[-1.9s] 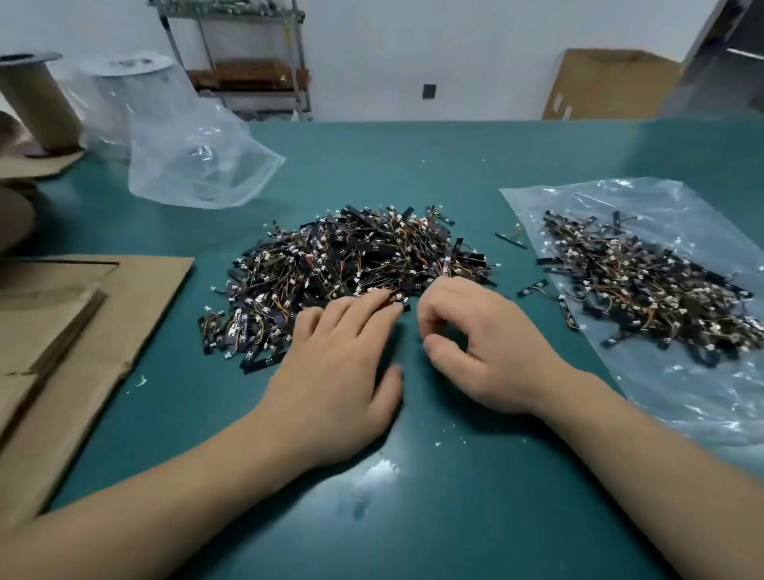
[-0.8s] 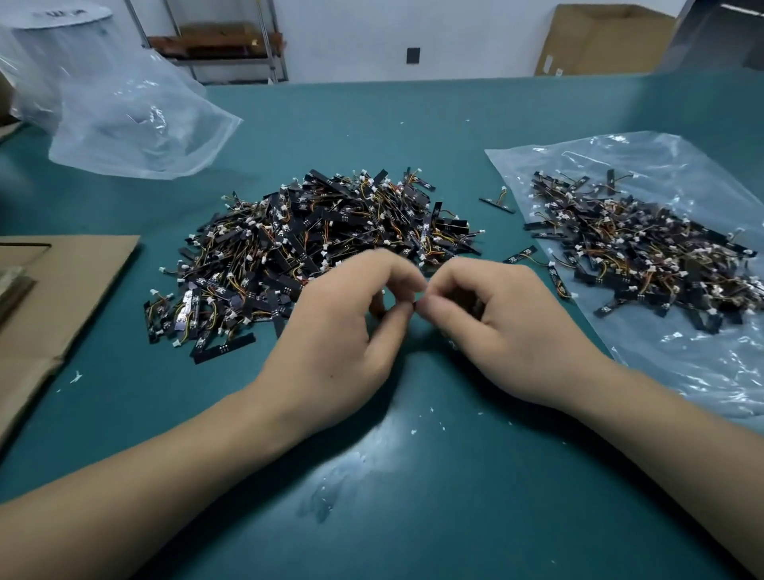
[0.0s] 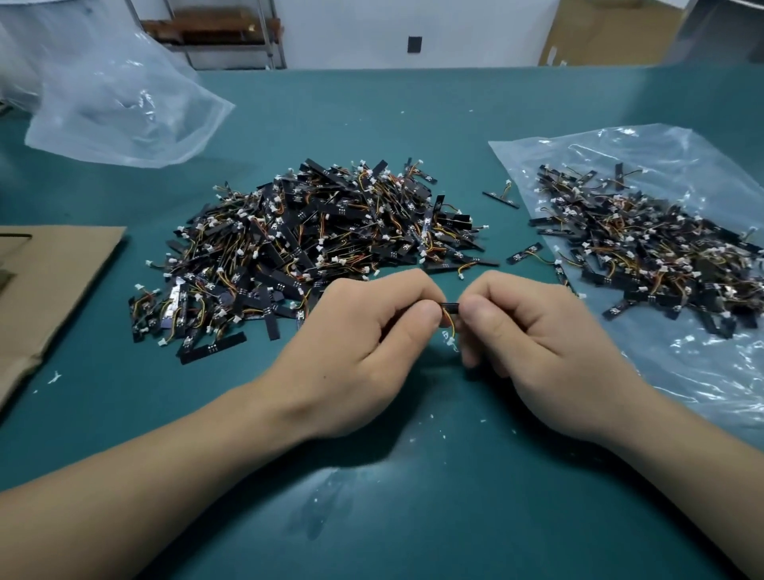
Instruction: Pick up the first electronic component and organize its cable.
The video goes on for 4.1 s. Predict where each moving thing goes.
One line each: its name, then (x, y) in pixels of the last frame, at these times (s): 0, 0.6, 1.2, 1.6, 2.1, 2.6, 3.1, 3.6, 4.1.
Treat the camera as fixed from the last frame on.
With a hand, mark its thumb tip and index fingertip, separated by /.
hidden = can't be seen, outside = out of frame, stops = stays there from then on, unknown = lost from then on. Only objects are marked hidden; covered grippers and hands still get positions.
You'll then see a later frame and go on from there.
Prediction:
black circuit strip with cable: (450, 310) (449, 311) (453, 314) (455, 319) (451, 318) (439, 323) (438, 343) (423, 342) (422, 349)
left hand: (428, 297)/(439, 324) (435, 304)/(435, 333) (431, 306)/(430, 343) (437, 314)/(438, 348) (432, 311)/(437, 345) (420, 312)/(414, 343) (422, 329)/(410, 356) (402, 331)/(397, 365) (397, 334)/(387, 368)
right hand: (463, 298)/(471, 338) (464, 302)/(467, 339) (438, 345)/(458, 344) (465, 320)/(464, 351) (463, 317)/(472, 358) (450, 326)/(450, 359) (447, 346)/(459, 385) (434, 344)/(439, 382) (431, 352)/(452, 388)

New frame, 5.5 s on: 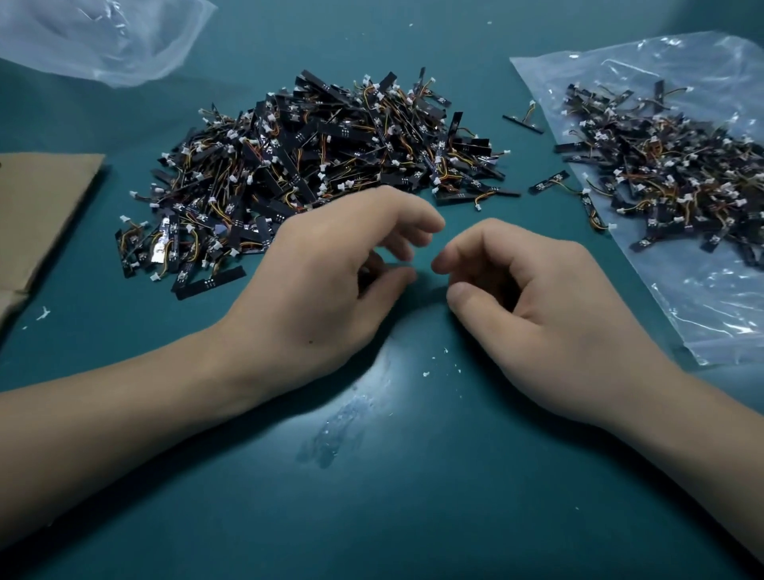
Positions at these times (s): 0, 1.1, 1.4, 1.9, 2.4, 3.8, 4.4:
black circuit strip with cable: hidden (430, 265) (442, 262) (436, 271) (442, 275) (443, 276) (450, 310)
left hand: (403, 267)/(430, 227) (427, 270)/(432, 239) (427, 270)/(412, 295) (430, 278)/(426, 279) (429, 283)/(428, 290) (433, 283)/(416, 310) (431, 305)/(441, 334)
right hand: (455, 291)/(440, 277) (458, 256)/(454, 266) (461, 248)/(460, 244) (454, 274)/(453, 251) (464, 260)/(473, 294) (458, 273)/(469, 297) (463, 300)/(481, 332)

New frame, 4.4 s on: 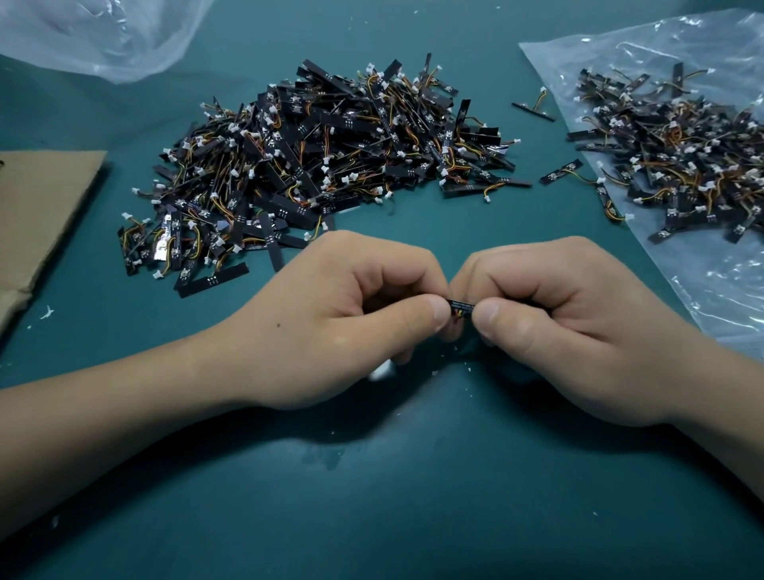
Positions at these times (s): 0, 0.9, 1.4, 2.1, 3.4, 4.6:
black circuit strip with cable: hidden hidden hidden hidden (449, 266) (445, 294)
left hand: (440, 304)/(451, 334) (428, 304)/(421, 339) (421, 300)/(413, 337) (428, 292)/(434, 279) (411, 275)/(412, 249) (421, 295)/(414, 331)
right hand: (474, 298)/(494, 332) (466, 304)/(480, 338) (464, 316)/(503, 357) (570, 177)/(572, 99) (454, 287)/(465, 291) (462, 283)/(475, 330)

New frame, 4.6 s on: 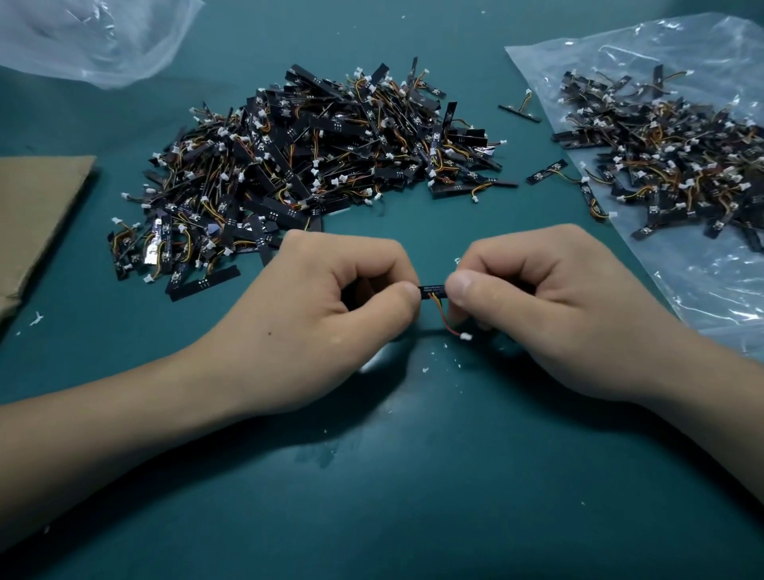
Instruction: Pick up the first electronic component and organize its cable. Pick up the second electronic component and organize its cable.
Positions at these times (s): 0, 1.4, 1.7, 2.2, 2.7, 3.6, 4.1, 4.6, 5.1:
black circuit strip with cable: hidden hidden hidden hidden hidden (426, 288) (430, 297) (443, 291) (438, 280)
left hand: (409, 292)/(404, 329) (418, 283)/(417, 316) (418, 285)/(415, 318) (410, 293)/(399, 332) (406, 280)/(424, 284) (380, 280)/(424, 262) (418, 316)/(437, 276) (347, 239)/(368, 221) (431, 273)/(424, 284)
right hand: (449, 280)/(463, 326) (454, 279)/(459, 316) (453, 280)/(459, 320) (452, 291)/(464, 331) (485, 225)/(481, 166) (436, 290)/(439, 288) (444, 280)/(442, 286) (452, 290)/(440, 268) (451, 273)/(452, 274)

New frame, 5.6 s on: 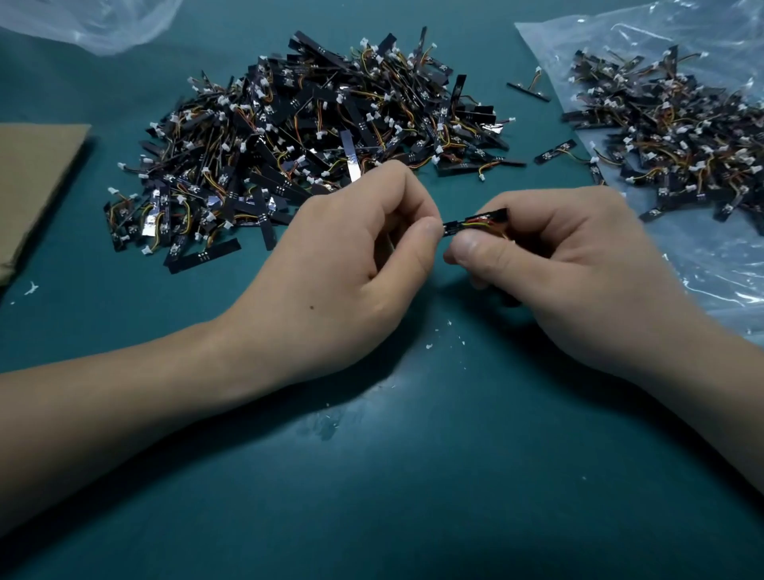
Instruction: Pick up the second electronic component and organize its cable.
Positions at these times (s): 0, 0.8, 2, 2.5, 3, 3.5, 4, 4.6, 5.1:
black circuit strip with cable: (458, 225) (447, 221) (453, 242) (454, 242) (457, 243) (456, 238) (458, 236) (457, 247) (455, 268)
left hand: (434, 221)/(427, 239) (421, 208)/(406, 235) (437, 234)/(423, 256) (442, 237)/(426, 268) (434, 246)/(415, 295) (427, 238)/(394, 288) (440, 239)/(450, 279) (442, 248)/(444, 295) (435, 263)/(426, 309)
right hand: (458, 238)/(473, 274) (477, 207)/(448, 288) (452, 246)/(467, 275) (457, 240)/(472, 269) (475, 225)/(477, 273) (475, 219)/(472, 266) (482, 220)/(474, 266) (478, 232)/(473, 277) (469, 258)/(484, 296)

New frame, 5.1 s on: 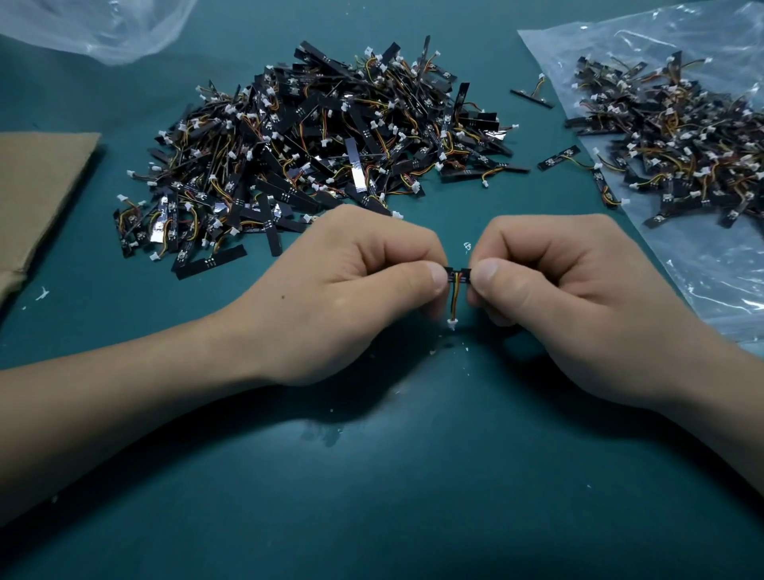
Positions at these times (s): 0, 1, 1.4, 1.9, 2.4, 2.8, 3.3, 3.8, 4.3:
black circuit strip with cable: hidden hidden hidden hidden hidden hidden (444, 248) (471, 221) (519, 201)
black circuit strip with cable: hidden hidden hidden hidden hidden (421, 245) (439, 278) (468, 271) (450, 274)
left hand: (439, 271)/(430, 317) (441, 265)/(442, 309) (438, 278)/(437, 319) (414, 250)/(432, 198) (396, 278)/(435, 253) (394, 223)/(427, 211) (407, 223)/(423, 213) (446, 261)/(438, 203) (429, 283)/(471, 192)
right hand: (473, 266)/(488, 304) (470, 270)/(475, 315) (478, 278)/(524, 325) (474, 243)/(443, 227) (466, 252)/(457, 239) (459, 259)/(442, 220) (450, 263)/(453, 260) (472, 226)/(481, 236) (530, 213)/(540, 236)

